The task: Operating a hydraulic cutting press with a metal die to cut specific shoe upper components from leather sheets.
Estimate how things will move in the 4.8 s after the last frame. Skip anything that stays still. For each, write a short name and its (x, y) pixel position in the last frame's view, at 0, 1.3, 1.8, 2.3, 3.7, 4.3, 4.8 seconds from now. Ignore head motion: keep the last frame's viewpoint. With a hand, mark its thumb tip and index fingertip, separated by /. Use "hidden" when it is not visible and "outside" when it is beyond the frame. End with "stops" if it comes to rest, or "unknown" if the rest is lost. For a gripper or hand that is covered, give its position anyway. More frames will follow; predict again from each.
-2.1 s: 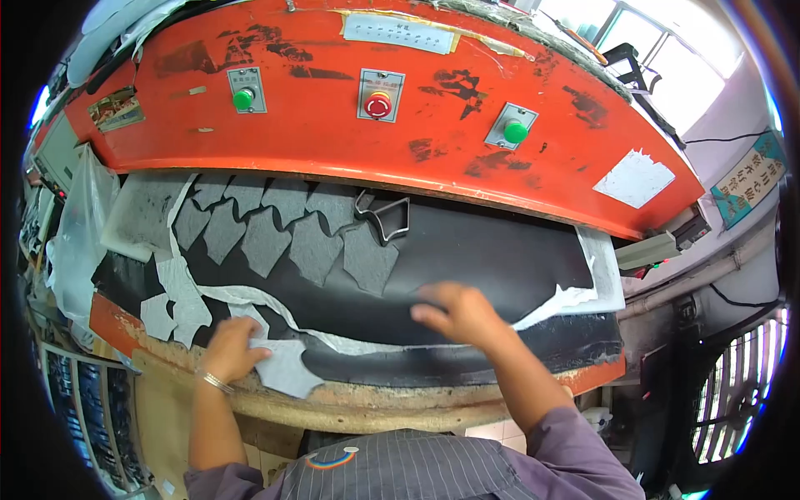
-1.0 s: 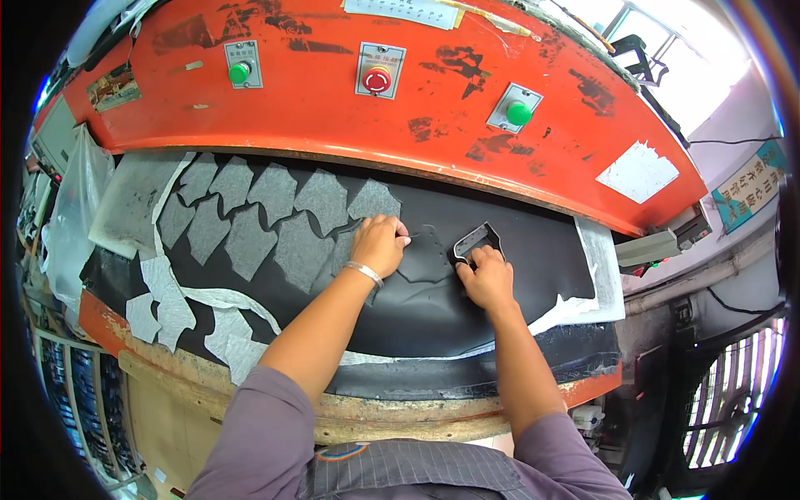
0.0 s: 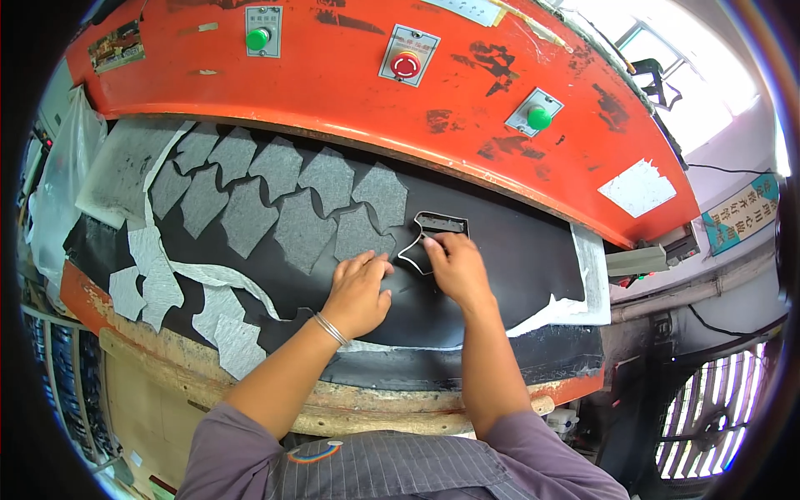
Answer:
metal cutting die: (432, 240) (424, 252) (422, 239) (430, 253) hidden (428, 199) (472, 276)
sliding press table with wooden edge: (350, 371) (350, 371) (350, 371) (350, 371) (344, 296) (360, 332) (367, 372)
left hand: (387, 293)/(387, 271) (379, 296)/(377, 277) (379, 286)/(380, 268) (383, 296)/(381, 279) (352, 340)/(344, 334) (358, 360)/(347, 357) (432, 325)/(413, 249)
right hand: (429, 245)/(438, 244) (441, 275)/(454, 243) (440, 263)/(454, 231) (445, 276)/(460, 245) (359, 364)/(371, 337) (411, 265)/(420, 233) (470, 309)/(466, 297)

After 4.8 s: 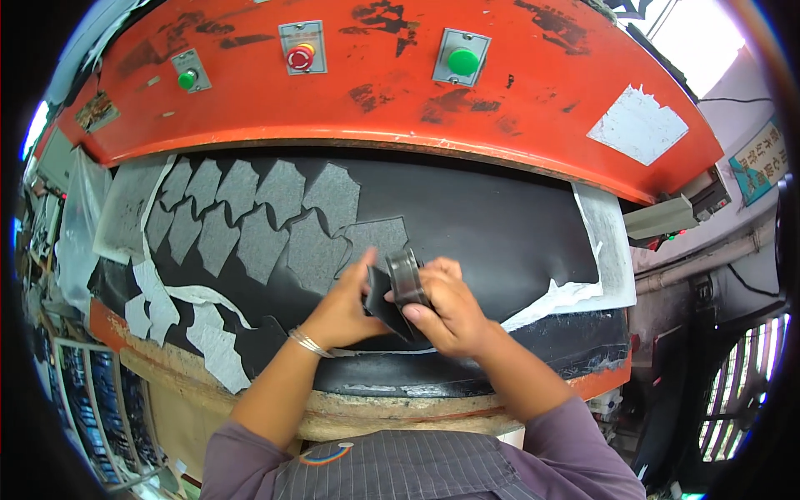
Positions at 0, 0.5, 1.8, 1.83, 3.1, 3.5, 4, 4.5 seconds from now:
metal cutting die: (405, 278) (408, 240) (396, 186) (396, 186) hidden (365, 273) (392, 260) (422, 245)
gray cut leather piece: (385, 304) (342, 341) (288, 330) stops
sliding press table with wooden edge: (362, 379) (362, 379) (362, 379) (362, 379) (362, 379) (314, 369) (276, 385) (225, 411)
left hand: (394, 329)/(370, 251) (330, 334)/(325, 325) (372, 249)/(366, 230) (372, 249)/(366, 231) (211, 169)/(205, 193) (342, 419)/(336, 415) (369, 412)/(364, 408) (424, 301)/(385, 255)
right hand: (404, 315)/(403, 302) (410, 273)/(421, 266) (396, 225)/(417, 181) (396, 226)/(417, 182) (479, 154)/(496, 157) (408, 260)/(420, 257) (364, 201)/(386, 163) (446, 247)/(435, 232)

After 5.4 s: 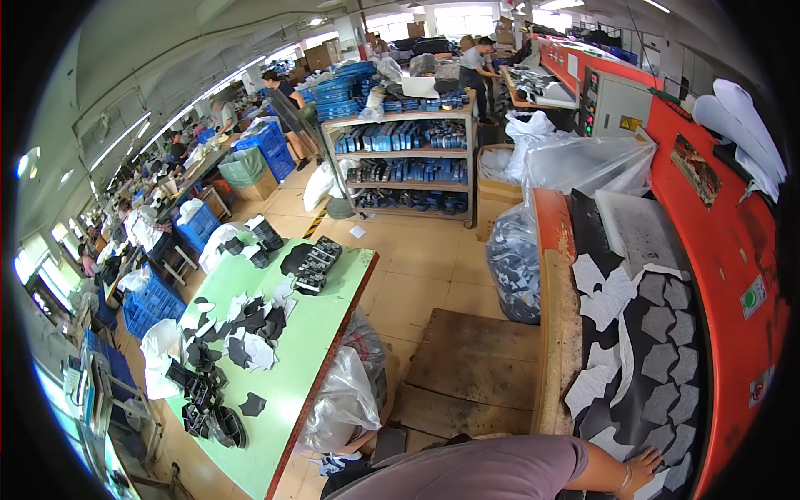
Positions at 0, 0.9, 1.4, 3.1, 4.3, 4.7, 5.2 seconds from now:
metal cutting die: hidden outside (631, 491) (687, 462) (687, 462) outside outside
gray cut leather piece: hidden hidden hidden hidden hidden (628, 495) outside
sliding press table with wooden edge: (570, 362) (570, 362) (570, 362) (570, 362) (583, 438) (558, 458) (558, 458)
left hand: (632, 494)/(652, 477) (616, 368)/(630, 349) (619, 469)/(632, 465) (711, 307)/(707, 314) (603, 464)/(597, 459) (659, 486)/(662, 467) outside

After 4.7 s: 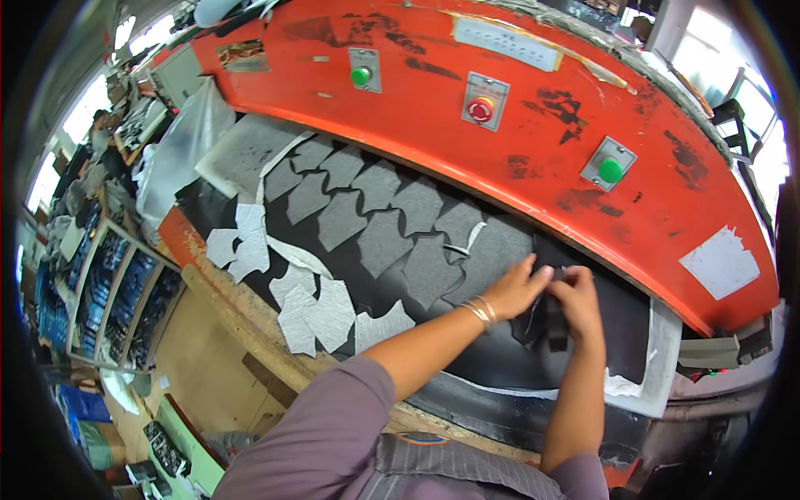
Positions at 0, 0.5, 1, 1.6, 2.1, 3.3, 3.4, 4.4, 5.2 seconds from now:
metal cutting die: (550, 312) (571, 347) (576, 289) (551, 253) (548, 251) (547, 260) (548, 273) hidden (544, 244)
gray cut leather piece: (381, 329) (381, 329) (381, 329) (381, 329) (381, 329) (381, 329) (381, 329) (390, 302) (335, 312)
gray cut leather piece: (528, 319) (549, 350) (447, 342) stops
sliding press table with wooden edge: (394, 387) (394, 387) (394, 387) (394, 387) (394, 387) (394, 387) (394, 387) (414, 355) (456, 392)
left hand: (550, 274)/(530, 253) (554, 367)/(565, 314) (471, 332)/(468, 314) (510, 253)/(520, 240) (509, 253)/(519, 241) (500, 245)/(502, 231) (469, 215)/(467, 212) (441, 332)/(437, 307) (512, 276)/(507, 273)
right hand: (555, 286)/(562, 271) (576, 322)/(580, 313) (545, 319)/(542, 307) (535, 289)/(557, 272) (536, 289)/(556, 273) (545, 285)/(586, 266) (556, 281)/(593, 263) (445, 427)/(461, 409) (531, 261)/(550, 252)

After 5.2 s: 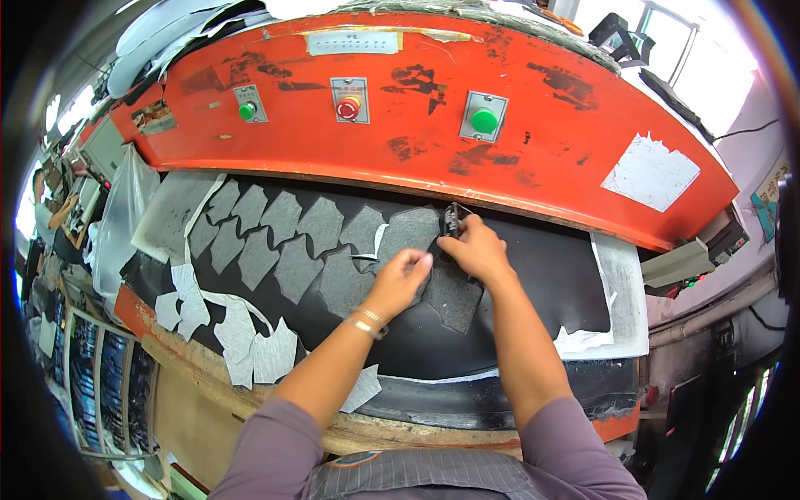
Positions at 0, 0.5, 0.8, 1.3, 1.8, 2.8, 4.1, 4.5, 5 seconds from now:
metal cutting die: (455, 222) (579, 333) (519, 299) (505, 293) (504, 299) (503, 306) (509, 269) (512, 272) (554, 304)
gray cut leather piece: hidden (463, 235) (466, 239) (454, 247) (365, 258) stops
sliding press table with wooden edge: (375, 404) (375, 404) (375, 404) (375, 404) (375, 404) (360, 403) (414, 353) (420, 397) (420, 397)
left hand: (430, 265)/(427, 263) (472, 254)/(443, 218) (463, 251)/(442, 227) (449, 253)/(438, 253) (457, 325)/(453, 292) (462, 334)/(463, 306) (419, 394)/(411, 389) (444, 344)/(441, 336) (527, 298)/(523, 283)
right hand: (447, 243)/(467, 229) (575, 334)/(570, 310) (529, 329)/(514, 322) (496, 342)/(516, 305) (500, 352)/(517, 314) (507, 346)/(532, 294) (440, 399)/(447, 388) (464, 273)/(486, 256) (557, 296)/(550, 285)

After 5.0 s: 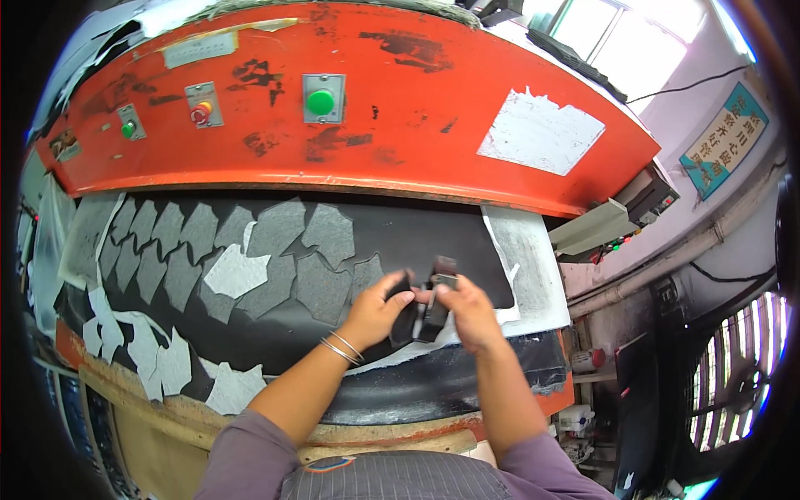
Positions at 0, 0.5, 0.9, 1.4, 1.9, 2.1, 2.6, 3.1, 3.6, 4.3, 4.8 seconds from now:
metal cutting die: (436, 300) (399, 234) (390, 229) (389, 228) (379, 242) hidden hidden hidden (396, 231) (471, 348) (442, 302)
black cut leather piece: (402, 312) (333, 372) (333, 372) (333, 372) (333, 372) (333, 372) (333, 372) (320, 337) (258, 395) stops
black cut leather piece: hidden hidden hidden hidden hidden hidden hidden hidden hidden (449, 347) (362, 409)
sliding press table with wooden edge: (331, 403) (331, 403) (331, 403) (331, 403) (331, 403) (331, 403) (264, 362) (286, 379) (344, 430) stops
left hand: (406, 295)/(403, 277) (354, 275)/(342, 237) (354, 256)/(345, 218) (350, 259)/(344, 224) (237, 210)/(238, 198) (107, 164)/(117, 164) (278, 313)/(263, 298) (304, 338)/(299, 331) (335, 322)/(330, 311) (468, 364)/(443, 320) (328, 394)/(320, 367)
right hand: (437, 292)/(431, 278) (421, 268)/(418, 266) (383, 277)/(404, 239) (393, 271)/(402, 258) (380, 257)/(407, 221) (324, 162)/(354, 138) (334, 411)/(351, 381) (369, 436)/(369, 410) (361, 248)/(386, 227) (483, 351)/(470, 333) (472, 328)/(457, 329)

